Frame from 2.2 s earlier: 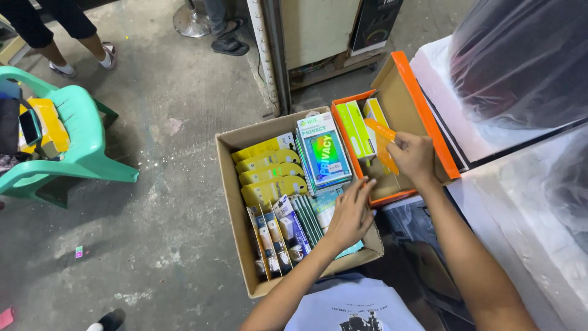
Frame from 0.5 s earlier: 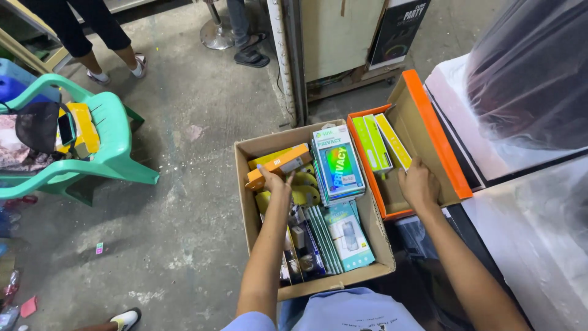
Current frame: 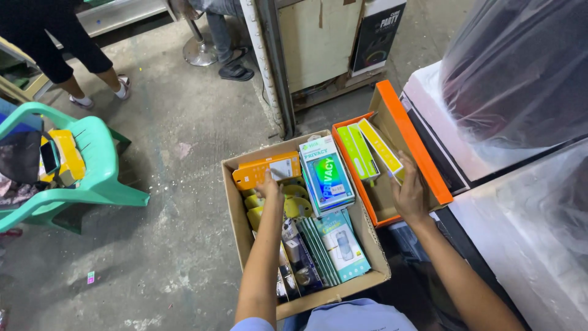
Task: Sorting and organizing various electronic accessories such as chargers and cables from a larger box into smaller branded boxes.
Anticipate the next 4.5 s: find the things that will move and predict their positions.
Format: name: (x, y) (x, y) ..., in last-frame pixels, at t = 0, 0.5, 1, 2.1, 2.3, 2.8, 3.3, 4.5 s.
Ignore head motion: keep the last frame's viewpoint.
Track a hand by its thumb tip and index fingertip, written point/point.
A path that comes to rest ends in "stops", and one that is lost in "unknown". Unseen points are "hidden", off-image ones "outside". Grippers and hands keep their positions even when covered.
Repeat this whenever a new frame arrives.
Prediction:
yellow accessory packs: (381, 148) (361, 167) (313, 178) (272, 185) (270, 184) (261, 194) stops
green and white charger boxes: (358, 152) (358, 152) (358, 152) (358, 152) (351, 143) (354, 148) (318, 157) (273, 200)
orange shoebox: (388, 161) (388, 161) (388, 161) (388, 161) (388, 161) (388, 161) (388, 161) (372, 164)
left hand: (267, 167)/(260, 176) (321, 154)/(293, 140) (299, 192)/(297, 175) (277, 198)/(273, 175) (279, 206)/(274, 187) (289, 226)/(285, 208) (303, 223)/(292, 203) (266, 211)/(269, 208)
right hand: (391, 174)/(402, 158) (388, 171)/(390, 156) (376, 171)/(368, 158) (351, 168)/(348, 152) (355, 159)/(356, 147) (360, 175)/(362, 150) (344, 173)/(347, 148) (356, 203)/(386, 157)

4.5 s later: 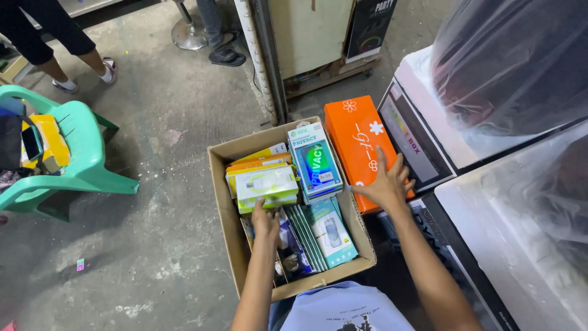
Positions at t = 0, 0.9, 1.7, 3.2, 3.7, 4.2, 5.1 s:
green and white charger boxes: (266, 188) (298, 236) stops
orange shoebox: (366, 152) (330, 202) outside outside hidden hidden hidden
black Jordan shoebox: hidden (380, 169) (380, 169) (380, 169) (380, 169) (380, 169) (388, 194)
left hand: (259, 198)/(262, 195) (265, 229)/(291, 207) (337, 282)/(353, 273) outside outside outside (364, 279)/(371, 273)
right hand: (349, 191)/(381, 145) (346, 286)/(372, 207) outside outside outside outside (399, 233)/(392, 232)

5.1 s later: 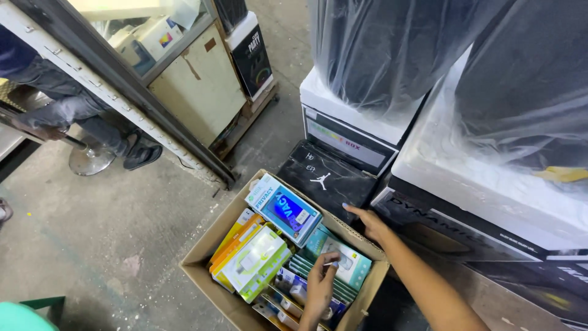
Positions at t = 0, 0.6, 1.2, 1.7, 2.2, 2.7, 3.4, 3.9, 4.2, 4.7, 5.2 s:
black Jordan shoebox: (323, 181) (310, 165) (312, 157) (364, 264) (405, 309) (414, 306) (430, 329) (426, 323) (430, 322) (402, 298) (413, 304)
yellow earphone box: hidden hidden hidden hidden hidden hidden (370, 264) (370, 260) (370, 259) (390, 259) (425, 285)
yellow earphone box: hidden hidden hidden hidden hidden hidden (374, 311) (375, 308) (370, 306) (374, 302) (388, 312)
left hand: (335, 264)/(338, 255) (326, 262)/(329, 255) (316, 269)/(319, 262) (263, 305)/(269, 288) (333, 315)/(320, 292) (336, 305)/(304, 282) (306, 245)/(271, 218) (353, 283)/(344, 256) (344, 261)/(325, 244) (378, 251)/(382, 235) (428, 285)/(418, 251)
right hand: (345, 207)/(343, 209) (337, 187)/(340, 189) (357, 190)/(358, 189) (449, 281)/(427, 259) (464, 309)/(448, 295) (486, 300)/(448, 293) (455, 319)/(451, 281) (452, 306)/(449, 274) (449, 304)/(441, 275) (460, 322)/(456, 325) (469, 318)/(455, 307)

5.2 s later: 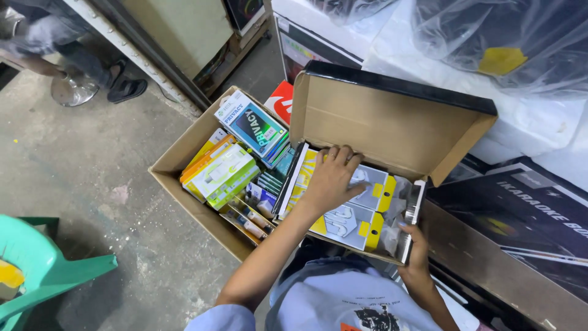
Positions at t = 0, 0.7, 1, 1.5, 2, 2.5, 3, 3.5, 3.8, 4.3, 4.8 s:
black Jordan shoebox: (349, 202) (369, 199) (372, 190) (367, 187) (361, 190) (365, 193) (370, 193) (362, 188) (358, 189) (354, 194) (351, 194)
yellow earphone box: (360, 184) (306, 155) (216, 191) (273, 201) (256, 192) (256, 192) (256, 192) hidden hidden hidden hidden
yellow earphone box: (338, 222) (347, 210) (350, 199) (346, 195) (338, 202) (349, 207) (289, 163) (265, 207) stops
blue Samsung earphone box: hidden (365, 177) (363, 166) (360, 164) (355, 166) (361, 169) (364, 171) (354, 166) (352, 164) (347, 164) (357, 165)
blue Samsung earphone box: hidden hidden hidden hidden hidden hidden (346, 205) (340, 200) (337, 200) (321, 193) (330, 202)
left hand: (365, 186)/(360, 157) (285, 183)/(274, 157) (212, 203)/(209, 199) (271, 210)/(258, 202) (335, 190)/(332, 166) (348, 204)/(337, 174) (277, 192)/(264, 174) (261, 215)/(255, 216) (263, 197)/(232, 190) (385, 205)/(397, 192) (392, 192)/(390, 163)
right hand: (405, 225)/(396, 219) (419, 223)/(410, 220) (424, 228)/(414, 221) (418, 221)/(411, 214) (410, 221)/(400, 219) (411, 223)/(405, 221) (417, 230)/(409, 231) (414, 217)/(403, 212) (412, 218)/(407, 224) (405, 223)/(400, 221) (403, 223)/(398, 220)

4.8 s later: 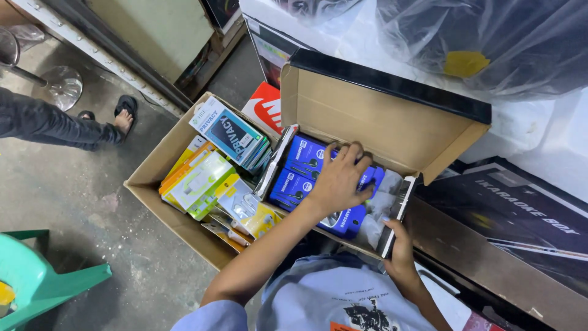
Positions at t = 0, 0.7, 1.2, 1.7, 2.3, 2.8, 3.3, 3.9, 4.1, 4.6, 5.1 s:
black Jordan shoebox: (334, 193) (344, 193) (344, 182) (344, 186) (338, 188) (337, 190) (339, 186) (341, 186) (338, 188) (337, 195) (338, 199)
blue Samsung earphone box: (334, 165) (241, 157) (214, 246) (216, 239) (221, 238) (221, 238) (221, 238) hidden hidden hidden hidden
blue Samsung earphone box: (314, 202) (327, 200) (331, 197) (328, 199) (319, 203) (328, 207) (210, 215) (225, 236) stops
green earphone box: hidden (340, 172) (327, 167) (328, 167) (329, 168) (324, 171) (324, 169) (323, 170) (325, 169) (330, 173) (324, 192)
green earphone box: hidden hidden hidden hidden hidden (337, 221) (318, 202) (318, 200) (324, 204) (316, 204) (327, 220)
left hand: (372, 191)/(367, 161) (236, 177)/(205, 156) (198, 240)/(178, 239) (233, 218)/(205, 202) (338, 211)/(332, 187) (328, 225)/(328, 202) (186, 218)/(155, 213) (229, 223)/(191, 214) (296, 203)/(286, 180) (363, 199)/(359, 164) (347, 210)/(353, 166)
right hand: (387, 219)/(382, 216) (393, 213)/(388, 209) (397, 205)/(389, 201) (395, 210)/(388, 205) (390, 216)/(385, 206) (391, 219)/(386, 210) (389, 214)/(383, 209) (390, 211)/(383, 202) (391, 213)/(386, 204) (388, 225)/(392, 206) (393, 225)/(385, 220)

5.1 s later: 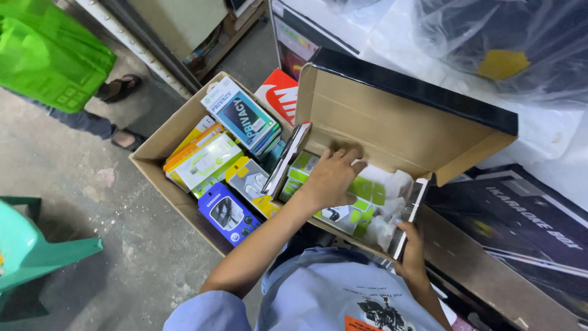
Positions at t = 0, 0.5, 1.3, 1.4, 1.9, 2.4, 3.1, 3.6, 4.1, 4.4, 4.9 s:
black Jordan shoebox: (345, 191) (350, 188) (358, 184) (355, 184) (347, 188) (340, 202) (340, 203) (352, 197) (375, 221) (377, 252) (421, 298)
green earphone box: (338, 179) (354, 179) (234, 222) (233, 222) (226, 216) (226, 216) (226, 216) (226, 216) (226, 216) (226, 216) hidden
green earphone box: (333, 211) (346, 210) (335, 197) (333, 197) (325, 199) (326, 216) (325, 219) (303, 171) (245, 176) (276, 195) hidden
left hand: (356, 201)/(368, 158) (335, 190)/(347, 172) (223, 224)/(190, 216) (223, 225)/(185, 213) (338, 202)/(335, 177) (332, 222)/(334, 197) (332, 231)/(331, 205) (294, 196)/(280, 169) (233, 172)/(195, 155) (290, 166)/(268, 138) (420, 167)/(441, 179)
right hand: (400, 222)/(391, 217) (395, 237)/(398, 216) (414, 208)/(407, 205) (410, 208)/(405, 204) (399, 217)/(399, 203) (399, 224)/(389, 214) (399, 220)/(387, 218) (407, 221)/(397, 218) (430, 263)/(433, 243) (437, 314)/(468, 284) outside

